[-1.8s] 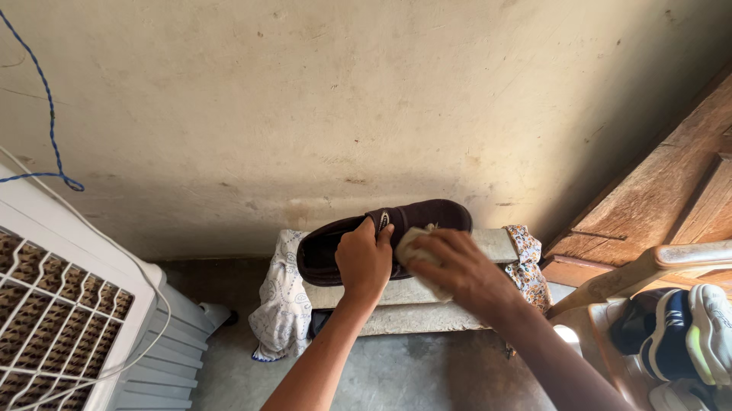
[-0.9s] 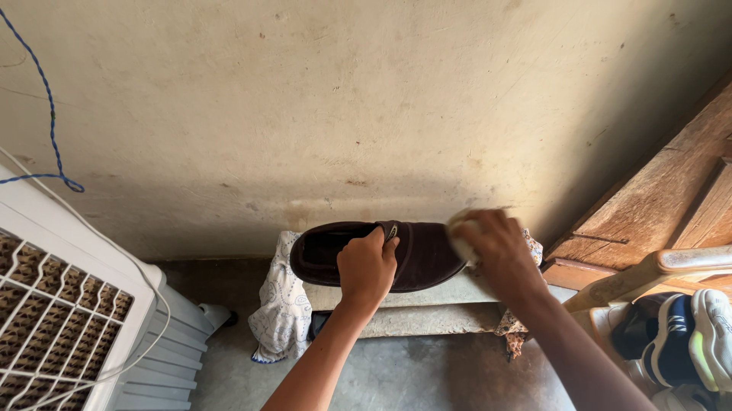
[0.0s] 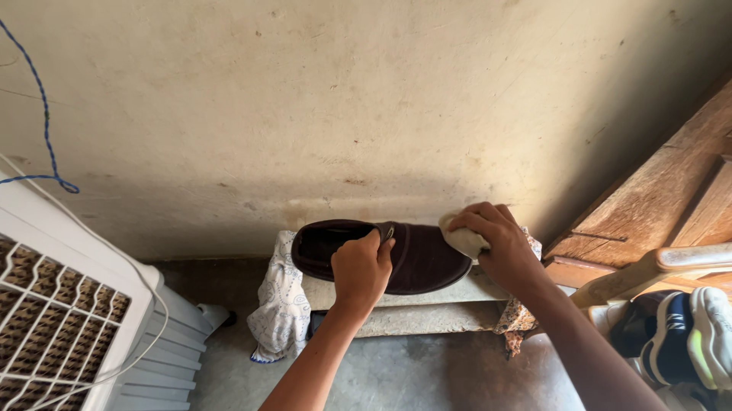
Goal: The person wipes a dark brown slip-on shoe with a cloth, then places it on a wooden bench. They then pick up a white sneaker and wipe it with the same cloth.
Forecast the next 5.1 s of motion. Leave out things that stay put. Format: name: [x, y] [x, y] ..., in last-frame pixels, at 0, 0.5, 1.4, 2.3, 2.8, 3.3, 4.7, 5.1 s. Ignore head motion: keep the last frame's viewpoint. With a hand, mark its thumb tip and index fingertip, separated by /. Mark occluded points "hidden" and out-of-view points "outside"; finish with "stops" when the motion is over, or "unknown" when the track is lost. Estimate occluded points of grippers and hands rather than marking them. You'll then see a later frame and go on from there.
dark brown slip-on shoe: [383, 256] [382, 257] [378, 262] [382, 262] [376, 255] [383, 256] [395, 213] [398, 212]
beige wiping cloth: [463, 236] [490, 236] [458, 243] [456, 244] [477, 227] [476, 222] [438, 252] [438, 253]
left hand: [392, 238]/[377, 259] [386, 236]/[371, 257] [391, 243]/[376, 263] [386, 244]/[375, 263] [376, 237]/[364, 259] [376, 239]/[368, 262] [372, 214]/[377, 209] [372, 213]/[381, 208]
right hand: [480, 248]/[454, 228] [506, 243]/[483, 220] [460, 260]/[441, 237] [464, 272]/[444, 246] [488, 240]/[468, 216] [494, 240]/[471, 210] [449, 267]/[422, 242] [448, 263]/[421, 239]

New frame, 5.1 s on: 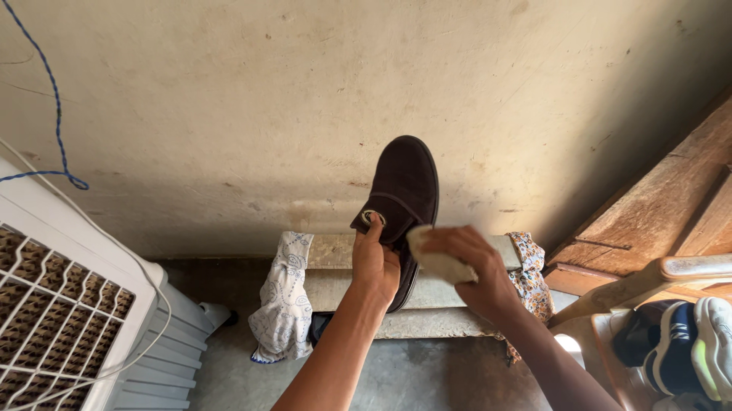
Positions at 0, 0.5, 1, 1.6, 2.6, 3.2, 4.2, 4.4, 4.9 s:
dark brown slip-on shoe: [399, 213] [395, 211] [393, 208] [389, 215] [392, 213] [400, 212] [417, 216] [420, 212] [414, 207]
beige wiping cloth: [439, 256] [453, 236] [437, 254] [439, 261] [439, 249] [462, 261] [493, 204] [471, 222] [461, 239]
left hand: [374, 215]/[382, 209] [368, 217]/[380, 213] [364, 217]/[373, 216] [362, 219]/[372, 222] [363, 216]/[367, 221] [367, 214]/[377, 215] [429, 238]/[409, 216] [430, 242]/[413, 221] [426, 235]/[411, 212]
right hand: [449, 266]/[423, 242] [466, 257]/[441, 222] [443, 262]/[428, 240] [443, 271]/[424, 247] [435, 265]/[428, 240] [440, 266]/[451, 240] [481, 199]/[476, 204] [462, 220]/[460, 226] [456, 250]/[469, 244]

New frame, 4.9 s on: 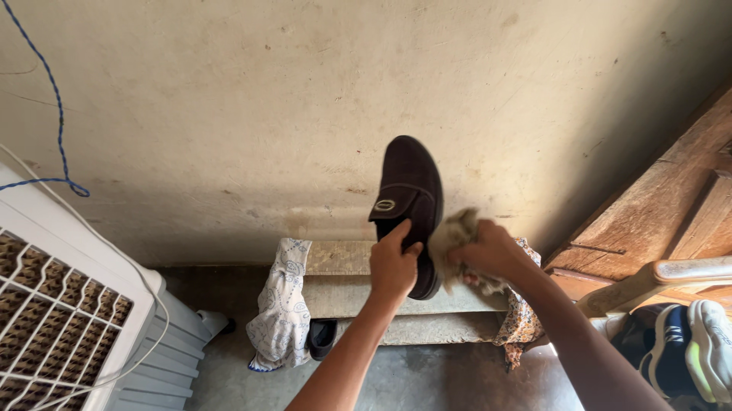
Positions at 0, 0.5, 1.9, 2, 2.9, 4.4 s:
dark brown slip-on shoe: [411, 213] [401, 209] [389, 219] [388, 218] [409, 256] [420, 266]
beige wiping cloth: [456, 244] [453, 254] [440, 237] [434, 257] [476, 250] [472, 249]
left hand: [422, 241]/[408, 218] [412, 235]/[401, 214] [402, 227]/[389, 213] [404, 229]/[391, 214] [410, 225]/[408, 228] [418, 260]/[425, 239]
right hand: [452, 255]/[464, 249] [447, 268]/[451, 259] [446, 253]/[432, 223] [450, 268]/[422, 244] [451, 252]/[461, 229] [476, 251]/[454, 239]

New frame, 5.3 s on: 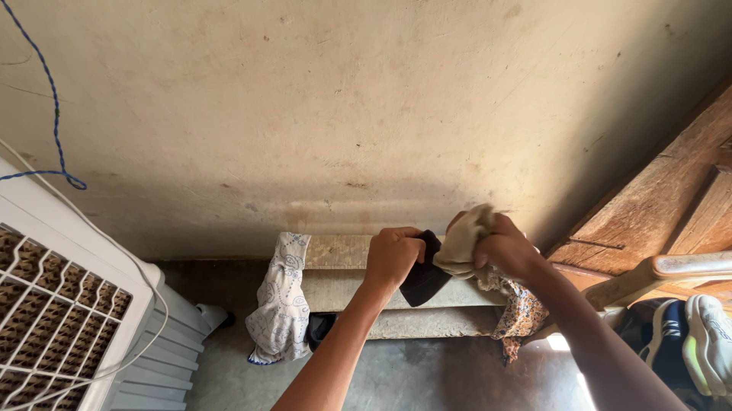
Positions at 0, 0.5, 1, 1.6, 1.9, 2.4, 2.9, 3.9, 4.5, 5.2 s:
dark brown slip-on shoe: [422, 269] [422, 274] [425, 265] [425, 263] [424, 263] [425, 252] [419, 254] [410, 233] [413, 231] [428, 237]
beige wiping cloth: [465, 242] [466, 241] [476, 235] [480, 227] [481, 232] [472, 226] [486, 224] [489, 216] [482, 224] [500, 209]
left hand: [419, 255]/[431, 248] [417, 258]/[429, 250] [420, 249]/[433, 244] [421, 246]/[433, 237] [417, 245]/[430, 243] [419, 237]/[429, 230] [400, 206]/[403, 221] [355, 219]/[367, 221] [358, 214]/[371, 217] [378, 211]/[396, 217]
right hand: [480, 257]/[468, 242] [490, 249]/[467, 240] [477, 243]/[455, 228] [475, 239]/[464, 219] [485, 244]/[471, 229] [473, 241]/[459, 215] [477, 242]/[484, 207] [490, 230]/[500, 208] [472, 235]/[479, 207] [490, 217]/[500, 188]

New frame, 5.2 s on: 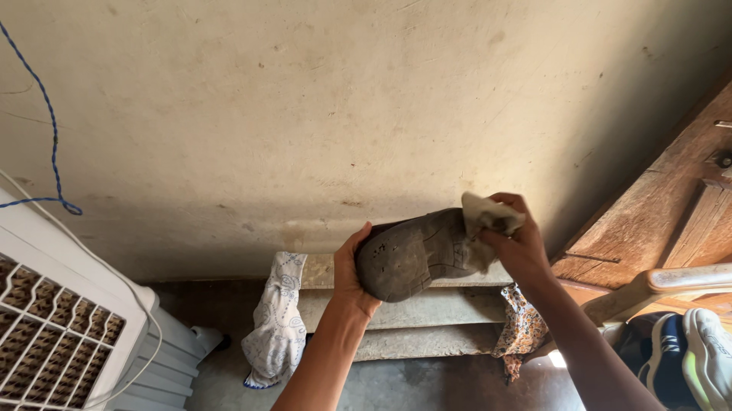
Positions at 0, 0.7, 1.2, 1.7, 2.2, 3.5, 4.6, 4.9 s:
dark brown slip-on shoe: [416, 251] [415, 257] [402, 245] [397, 240] [390, 246] [394, 228] stops
beige wiping cloth: [486, 221] [464, 226] [457, 241] [437, 241] [449, 230] [434, 219] [446, 247] [448, 251]
left hand: [367, 227]/[385, 232] [375, 227]/[393, 232] [366, 216]/[385, 218] [367, 211]/[383, 215] [370, 205]/[376, 222] [383, 203]/[382, 199] [388, 197]/[386, 198] [362, 199]/[379, 200]
right hand: [476, 230]/[485, 201] [462, 243]/[452, 213] [466, 248]/[440, 232] [453, 250]/[423, 240] [460, 228]/[434, 223] [452, 241]/[432, 209] [452, 253]/[440, 237] [466, 262]/[448, 240]

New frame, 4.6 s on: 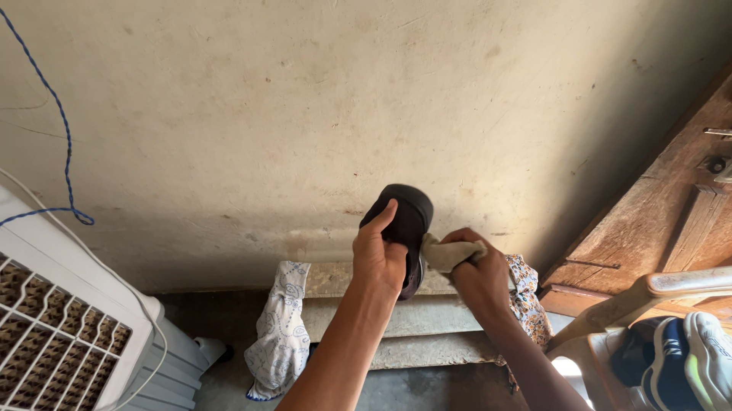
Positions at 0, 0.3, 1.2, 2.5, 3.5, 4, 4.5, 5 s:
dark brown slip-on shoe: [401, 234] [404, 235] [407, 229] [418, 224] [403, 233] [393, 234] stops
beige wiping cloth: [450, 253] [452, 257] [480, 269] [493, 252] [462, 247] [463, 241] [456, 237] [449, 242]
left hand: [393, 204]/[391, 205] [368, 206]/[384, 207] [352, 206]/[368, 199] [433, 240]/[387, 196] [412, 238]/[371, 194] [399, 227]/[352, 189] [397, 229]/[350, 193] [396, 226]/[346, 195]
right hand: [455, 260]/[444, 243] [469, 268]/[451, 247] [474, 272]/[478, 266] [458, 268]/[483, 238] [467, 257]/[446, 243] [467, 252]/[447, 233] [462, 252]/[439, 226] [456, 257]/[439, 232]

